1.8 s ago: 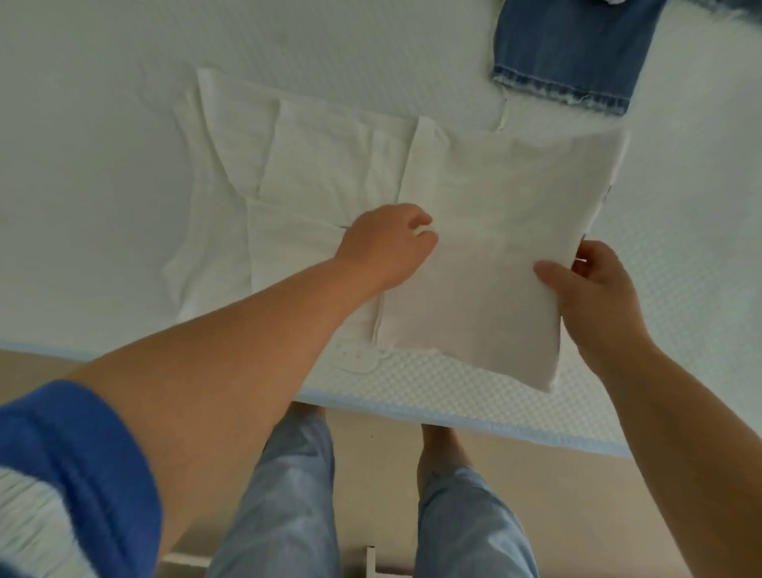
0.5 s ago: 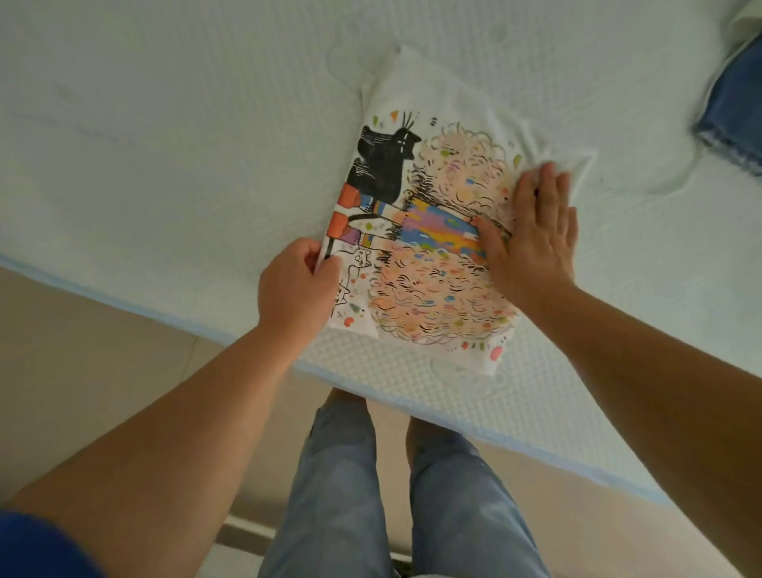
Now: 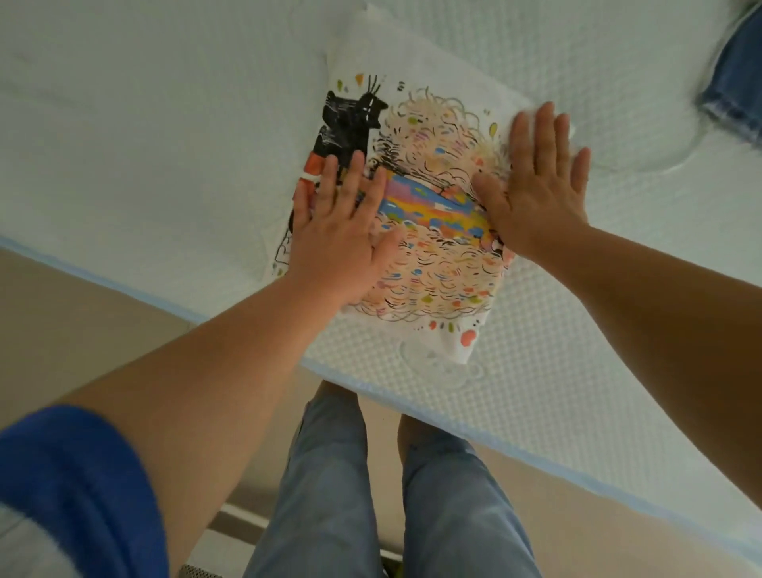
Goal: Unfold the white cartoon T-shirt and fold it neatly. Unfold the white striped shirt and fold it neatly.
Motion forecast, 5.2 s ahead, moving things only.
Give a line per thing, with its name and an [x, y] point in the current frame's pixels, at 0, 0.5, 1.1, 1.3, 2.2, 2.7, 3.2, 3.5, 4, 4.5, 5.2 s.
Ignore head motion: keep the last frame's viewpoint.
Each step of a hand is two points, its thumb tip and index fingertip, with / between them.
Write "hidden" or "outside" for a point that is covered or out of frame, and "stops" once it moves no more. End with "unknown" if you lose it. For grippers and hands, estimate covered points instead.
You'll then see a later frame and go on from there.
white cartoon T-shirt: [417, 197] [418, 193] [345, 180] [259, 138] [365, 186] outside outside outside outside outside outside
left hand: [397, 224]/[376, 164] [289, 280]/[283, 286] [232, 233]/[243, 260] [77, 191]/[125, 215] [262, 226]/[264, 217] outside outside outside outside outside [496, 34]/outside
right hand: [474, 174]/[521, 113] [362, 344]/[382, 267] [349, 300]/[335, 245] [260, 204]/[196, 163] [477, 172]/[475, 171] [371, 1]/outside outside outside outside outside outside

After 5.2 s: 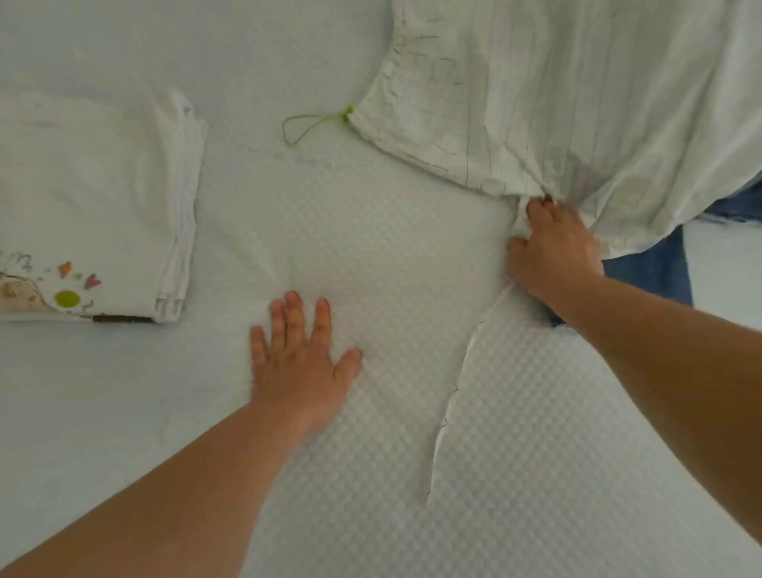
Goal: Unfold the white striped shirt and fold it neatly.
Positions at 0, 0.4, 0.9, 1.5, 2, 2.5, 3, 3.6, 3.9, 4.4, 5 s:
white striped shirt: [583, 101] [614, 87] [432, 379] outside hidden hidden hidden hidden outside hidden outside
left hand: [353, 343]/[316, 292] [356, 338]/[313, 288] outside unknown
right hand: [516, 238]/[531, 200] [534, 254]/[529, 286] unknown

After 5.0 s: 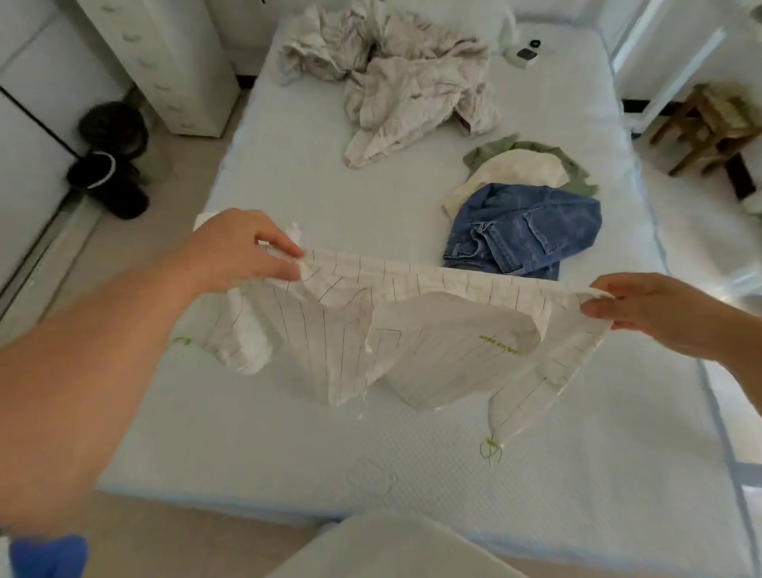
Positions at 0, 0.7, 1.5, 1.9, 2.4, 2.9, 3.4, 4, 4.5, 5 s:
white striped shirt: [405, 334] [426, 312] [408, 328] [410, 327] [409, 276] [427, 226] [390, 351] [394, 389] stops
left hand: [308, 272]/[307, 256] [262, 196]/[257, 196] [231, 206]/[239, 213] [250, 211]/[247, 229] [265, 175]/[262, 196] [239, 180]/[239, 185] [289, 410]/[287, 412] [290, 482]/[288, 481] [298, 489]/[294, 476] [409, 477]/[407, 438]
right hand: [574, 310]/[571, 313] [591, 262]/[605, 259] [587, 308]/[587, 294] [603, 281]/[597, 277] [565, 196]/[565, 207] [632, 242]/[633, 237] [516, 439]/[512, 436] [495, 507]/[494, 501] [491, 498]/[496, 501] [507, 454]/[513, 460]

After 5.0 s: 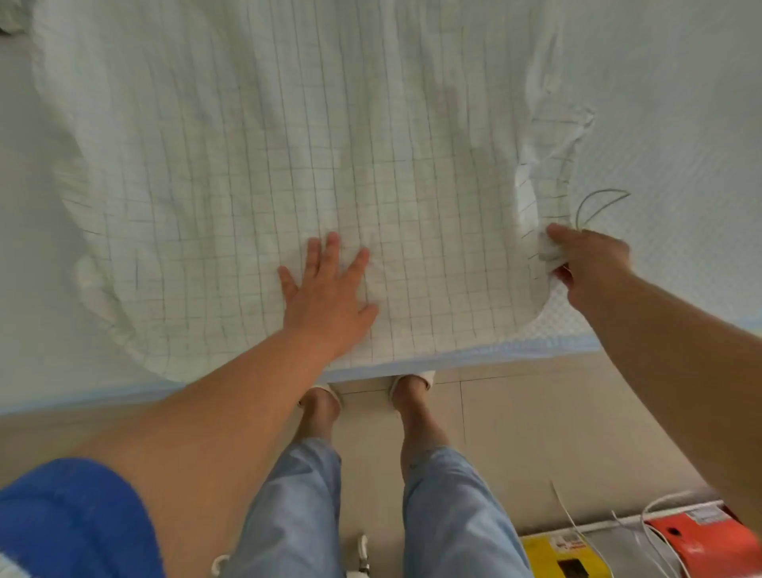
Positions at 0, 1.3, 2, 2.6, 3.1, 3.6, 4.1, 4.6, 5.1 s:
white striped shirt: [321, 167] [317, 153] [208, 146] [199, 165] [251, 168] [236, 152] [266, 188] [307, 208] [307, 208]
left hand: [374, 299]/[360, 241] [64, 297]/[41, 289] [24, 246]/outside outside [1, 122]/outside outside [55, 130]/[17, 83] [157, 159]/[147, 107] [412, 36]/outside
right hand: [537, 227]/[546, 234] [349, 286]/[349, 253] [144, 276]/[167, 255] [82, 206]/[88, 191] outside outside [25, 55]/outside [398, 136]/[432, 113] [528, 62]/[546, 68]

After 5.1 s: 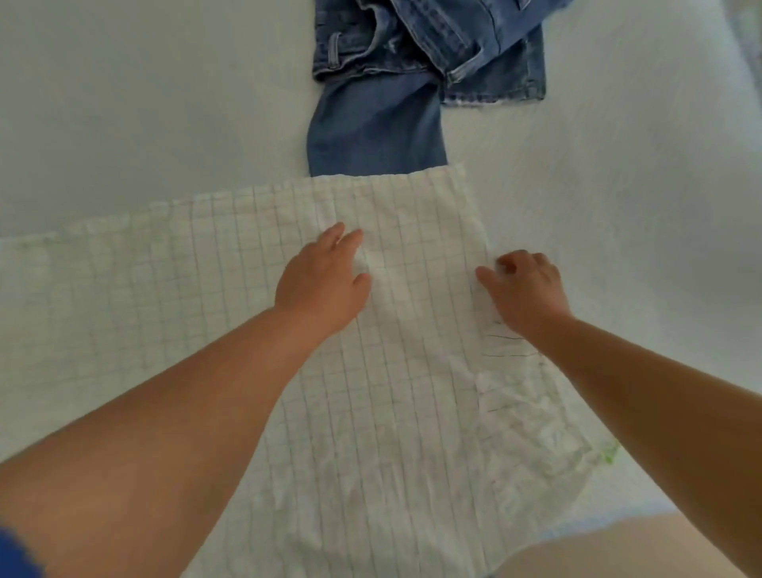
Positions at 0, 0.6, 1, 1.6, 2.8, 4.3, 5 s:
white striped shirt: [286, 393] [334, 401] [322, 392] [376, 355] stops
left hand: [371, 263]/[361, 216] [469, 218]/[472, 220] [482, 213]/[477, 217] [560, 191]/[580, 147] [189, 416]/[156, 370] outside outside
right hand: [482, 267]/[500, 259] [532, 374]/[543, 386] [540, 425]/[546, 423] [655, 349]/[669, 323] [309, 377]/[307, 322] outside outside

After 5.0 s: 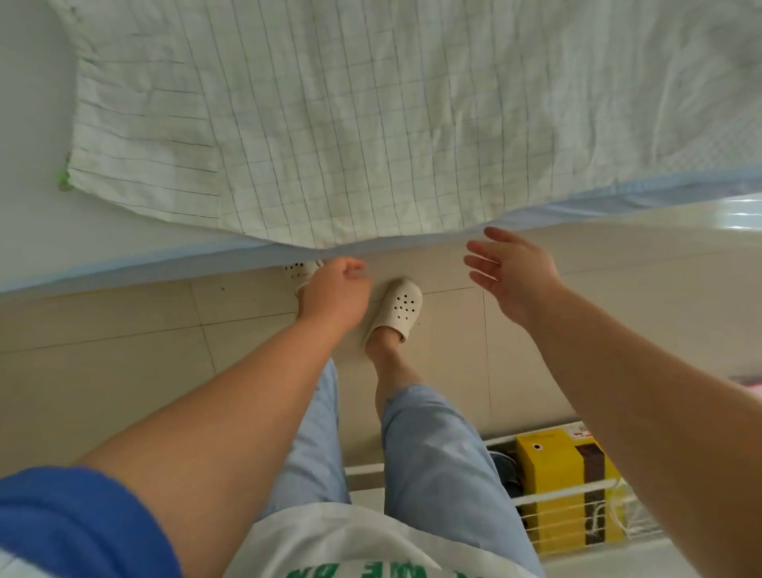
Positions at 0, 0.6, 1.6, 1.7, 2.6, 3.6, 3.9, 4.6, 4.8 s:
white striped shirt: [405, 101] [407, 84] [409, 95] [408, 95] [405, 109] [396, 67] [420, 20] [450, 48] [453, 57]
left hand: [365, 274]/[367, 265] [378, 197]/[388, 207] [421, 226]/[416, 223] [408, 217]/[409, 225] [340, 234]/[345, 255] [99, 132]/[101, 135] outside/[47, 58] outside outside
right hand: [477, 246]/[481, 231] [476, 176]/[474, 182] [500, 189]/[501, 183] [505, 189]/[502, 186] [509, 221]/[512, 239] [121, 194]/[139, 132] [188, 127]/[143, 116] [251, 44]/[265, 68] [281, 42]/[278, 85]

